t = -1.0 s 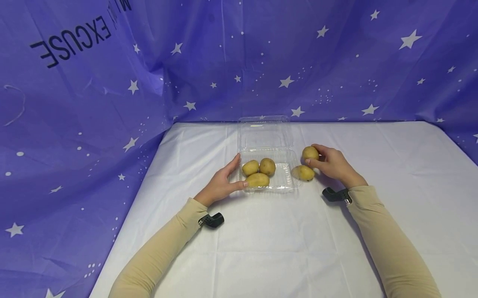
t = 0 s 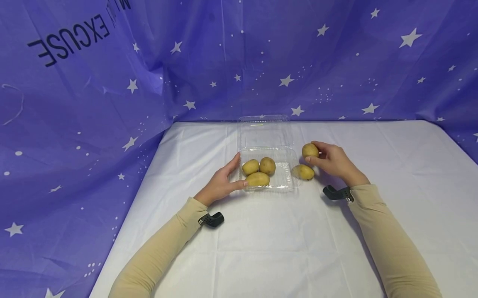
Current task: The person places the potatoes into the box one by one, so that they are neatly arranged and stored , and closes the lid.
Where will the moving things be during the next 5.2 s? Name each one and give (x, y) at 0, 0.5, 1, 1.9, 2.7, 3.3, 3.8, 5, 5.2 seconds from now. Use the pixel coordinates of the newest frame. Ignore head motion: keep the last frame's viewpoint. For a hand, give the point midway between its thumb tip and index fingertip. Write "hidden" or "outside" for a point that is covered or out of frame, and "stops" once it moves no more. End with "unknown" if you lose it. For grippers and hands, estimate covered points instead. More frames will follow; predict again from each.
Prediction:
yellow potato: (310, 152) (305, 149) (295, 152) (279, 167) (278, 171) (277, 175) (279, 178) stops
right hand: (309, 151) (304, 149) (293, 152) (276, 168) (274, 173) (274, 174) (275, 171) (309, 155) (306, 161)

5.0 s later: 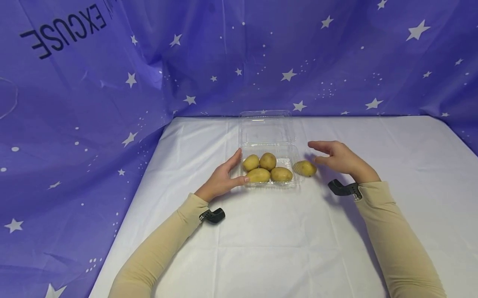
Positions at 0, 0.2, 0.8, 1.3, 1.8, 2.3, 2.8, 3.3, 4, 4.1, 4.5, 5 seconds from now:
yellow potato: (305, 169) (305, 169) (304, 169) (304, 167) (304, 166) (305, 166) (305, 165) (310, 155) (310, 147) (308, 145) (301, 143) (294, 146)
right hand: (311, 152) (309, 157) (303, 163) (301, 164) (302, 164) (302, 165) (303, 165) (307, 156) (306, 146) (305, 145) (297, 143) (290, 146)

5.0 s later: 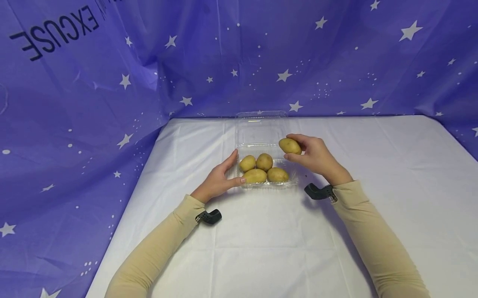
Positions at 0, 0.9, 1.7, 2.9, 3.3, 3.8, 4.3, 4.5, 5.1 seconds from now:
yellow potato: (290, 147) (281, 155) (280, 158) stops
left hand: (240, 165) (240, 164) (240, 164) (240, 164) (239, 164) (236, 159) (231, 152) (229, 150) (232, 144)
right hand: (286, 146) (276, 155) (276, 158) (276, 157) (281, 152) (291, 141) (297, 140) stops

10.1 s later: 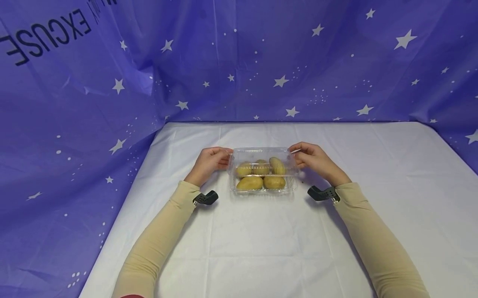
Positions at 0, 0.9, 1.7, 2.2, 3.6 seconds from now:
left hand: (229, 153) (230, 159) (229, 168) (233, 174) (233, 174)
right hand: (292, 154) (292, 161) (296, 171) (293, 174) (291, 175)

